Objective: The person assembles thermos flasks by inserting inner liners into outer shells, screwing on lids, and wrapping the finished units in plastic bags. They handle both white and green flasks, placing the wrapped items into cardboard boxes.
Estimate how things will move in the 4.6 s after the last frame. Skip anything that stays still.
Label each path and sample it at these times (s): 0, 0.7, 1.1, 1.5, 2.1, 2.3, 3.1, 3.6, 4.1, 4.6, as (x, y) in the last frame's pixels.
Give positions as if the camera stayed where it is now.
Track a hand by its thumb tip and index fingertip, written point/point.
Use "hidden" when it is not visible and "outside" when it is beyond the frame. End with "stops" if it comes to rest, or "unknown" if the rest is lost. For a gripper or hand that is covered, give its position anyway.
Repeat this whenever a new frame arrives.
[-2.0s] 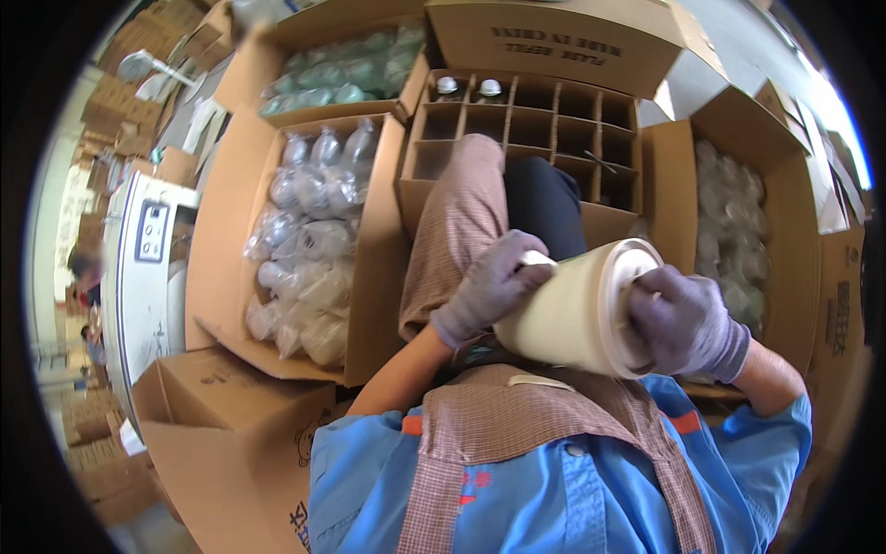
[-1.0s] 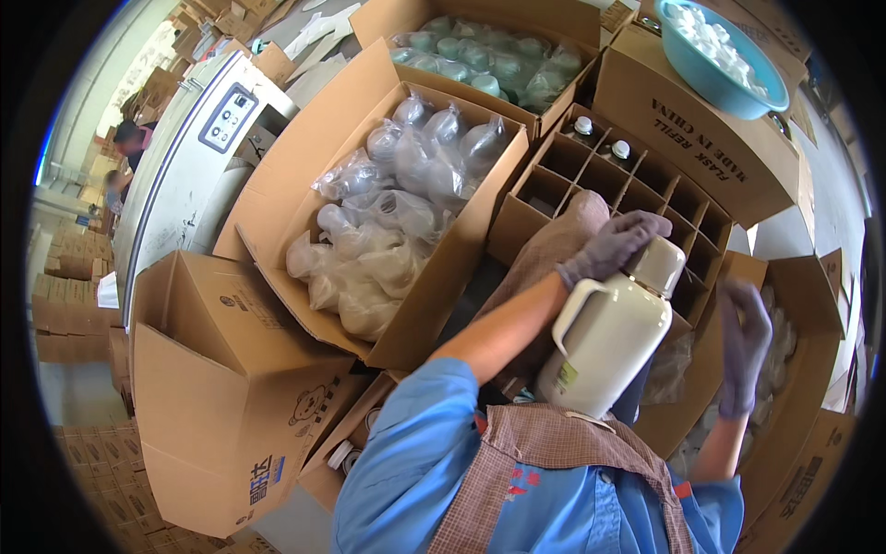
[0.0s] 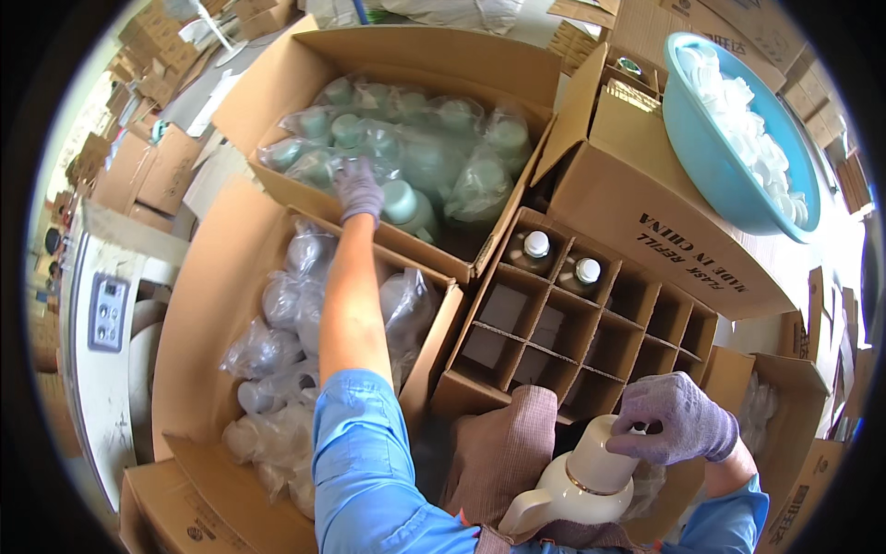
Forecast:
white thermos flask: (581, 492) (559, 504) (559, 504) (559, 504) (559, 504) (563, 509) (545, 265) (474, 212) (478, 216) (481, 216)
clear plastic bag: (346, 169) (482, 174) (626, 348) (629, 385) (613, 522) (591, 544) (538, 324) (473, 181) (486, 194) (487, 201)
left hand: (368, 180)/(360, 152) (424, 115)/(448, 99) (564, 363)/(573, 319) (546, 359)/(552, 361) (491, 553)/(485, 552) outside (402, 377)/(401, 368) (347, 185)/(344, 173) (373, 209)/(371, 206) (398, 186)/(408, 170)
right hand: (611, 450)/(627, 440) (469, 256)/(479, 169) (586, 265)/(568, 280) (614, 371)/(626, 355) (595, 546)/(602, 533) outside (601, 196)/(571, 152) (433, 207)/(425, 206) (456, 178)/(457, 173) (465, 182)/(455, 180)

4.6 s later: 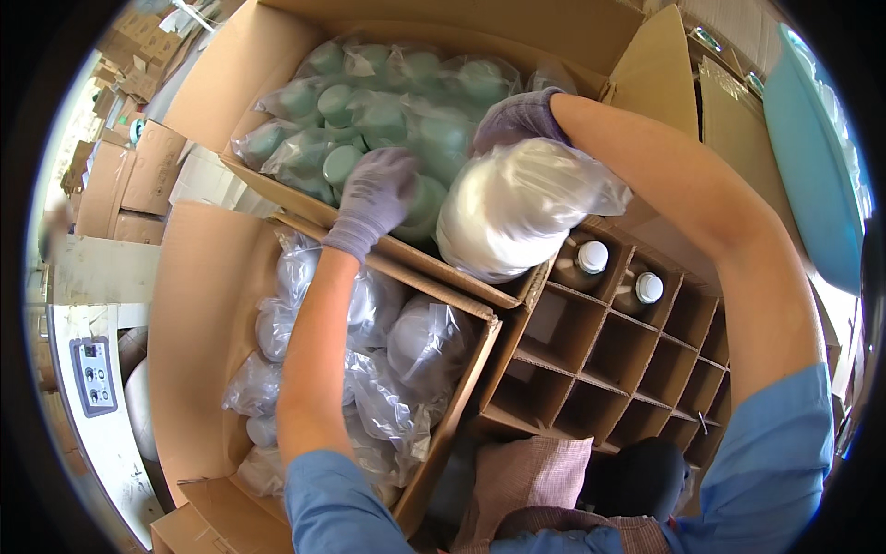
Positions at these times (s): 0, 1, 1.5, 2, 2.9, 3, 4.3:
white thermos flask: (515, 211) (507, 246) (493, 238) (495, 240) stops
clear plastic bag: (529, 201) (518, 232) (506, 223) (504, 227) (500, 238) stops
green flask shell: (422, 211) (431, 205) (408, 204) (476, 282) outside outside outside
silver glass liner: (640, 291) (640, 291) (640, 291) (640, 291) (640, 291) (631, 281) outside
green cup lid: (407, 193) (404, 189) (375, 190) hidden hidden hidden hidden
left hand: (407, 178)/(419, 155) (470, 211)/(470, 213) (434, 248)/(437, 233) (344, 283)/(333, 234) outside outside outside/(668, 524)
right hand: (495, 169)/(480, 164) (474, 243)/(468, 222) (459, 256)/(454, 227) (599, 347)/(623, 281) (662, 319)/(681, 288) (626, 284)/(647, 250) outside

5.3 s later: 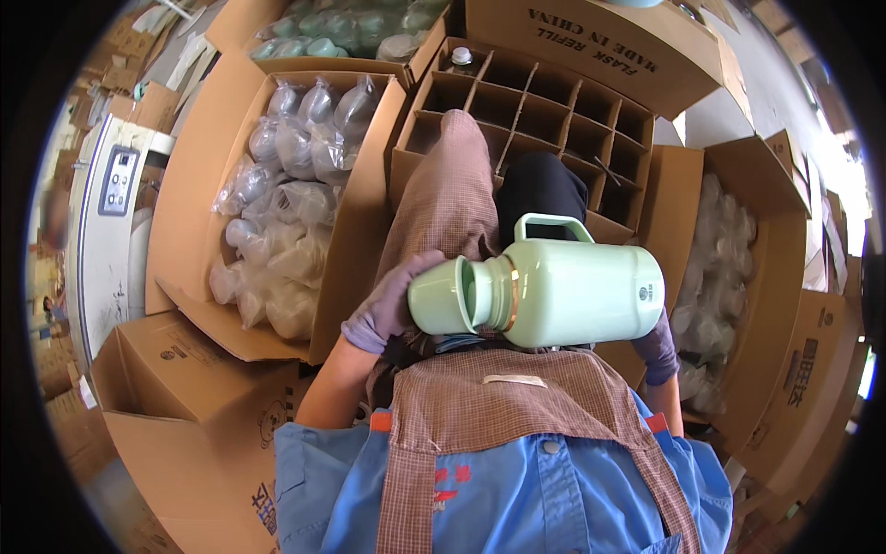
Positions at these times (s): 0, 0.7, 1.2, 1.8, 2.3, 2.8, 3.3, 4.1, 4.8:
green flask shell: (579, 294) (612, 277) (621, 282) (616, 241) (548, 253) (524, 254) (534, 268) (528, 263) (533, 259)
green cup lid: (443, 296) (515, 327) (515, 327) (515, 327) hidden hidden hidden hidden hidden
green threaded base cap: hidden hidden hidden hidden hidden hidden hidden (595, 479) (630, 209)
crumpled clear plastic bag: hidden hidden hidden hidden hidden (577, 444) (568, 436) (607, 459) (609, 318)
left hand: (442, 271)/(466, 276) (530, 304)/(502, 221) (495, 230)/(503, 238) (493, 222)/(505, 224) (419, 127)/(421, 89) (520, 126)/(515, 122) (516, 124)/(511, 105) (493, 139)/(500, 132) (621, 190)/(644, 138)
right hand: (621, 315)/(625, 288) (639, 328)/(643, 294) (660, 301)/(668, 268) (687, 303)/(714, 249) (475, 241)/(493, 234) (616, 461)/(618, 459) (502, 477)/(509, 482) (612, 479)/(632, 465) (641, 348)/(681, 333)

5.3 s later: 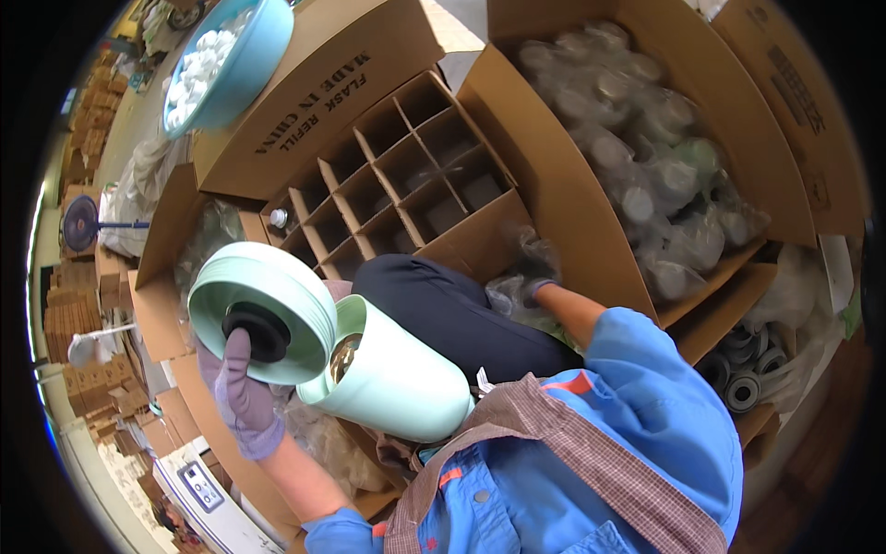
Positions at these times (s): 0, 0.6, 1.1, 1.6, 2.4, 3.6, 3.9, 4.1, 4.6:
green flask shell: (392, 377) (392, 377) (392, 377) (392, 377) (392, 384) (388, 365) (387, 368) (372, 379) (373, 376)
green threaded base cap: (263, 314) (281, 267) (232, 301) (235, 324) (316, 339) (338, 309) (338, 301) (327, 324) (333, 318)
crumpled clear plastic bag: (526, 270) (488, 307) (488, 307) (488, 307) hidden hidden hidden hidden hidden
left hand: (231, 334)/(214, 300) (247, 273)/(254, 249) (302, 322)/(241, 318) (274, 372)/(245, 311) (317, 380)/(318, 336) (290, 309)/(278, 273) (285, 322)/(266, 283) (274, 314)/(252, 300) (308, 323)/(301, 284)
right hand: (512, 284)/(512, 272) (331, 270)/(276, 227) (258, 314)/(224, 267) (298, 202)/(327, 213) (371, 351)/(344, 297) (376, 247)/(355, 212) (363, 200)/(351, 188) (356, 318)/(339, 286) (335, 319)/(343, 284)

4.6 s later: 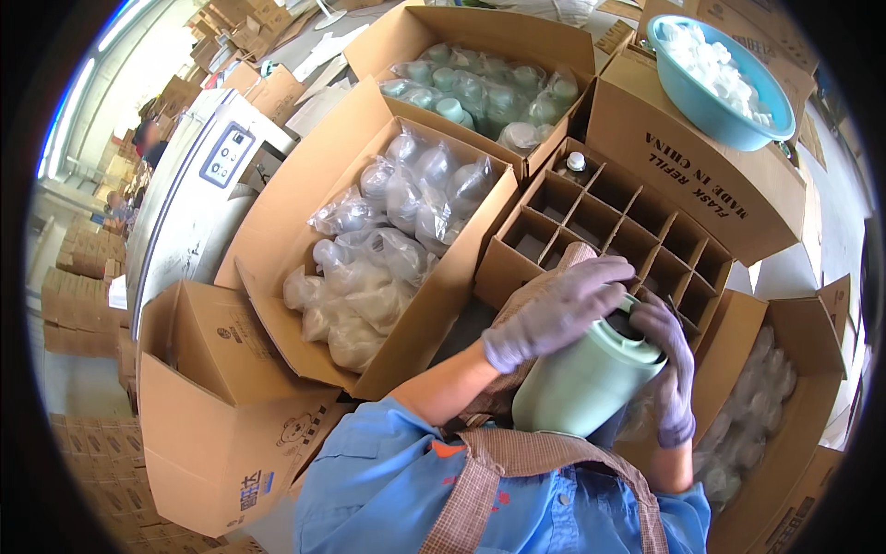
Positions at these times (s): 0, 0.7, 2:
green flask shell: (581, 381) (591, 440) (581, 467)
green threaded base cap: (626, 327) (674, 414) (650, 496)
left hand: (620, 308)/(628, 273) (674, 396)/(683, 367) (571, 400)/(573, 397)
right hand: (672, 361)/(638, 314) (678, 412)/(681, 407) (649, 506)/(651, 490)

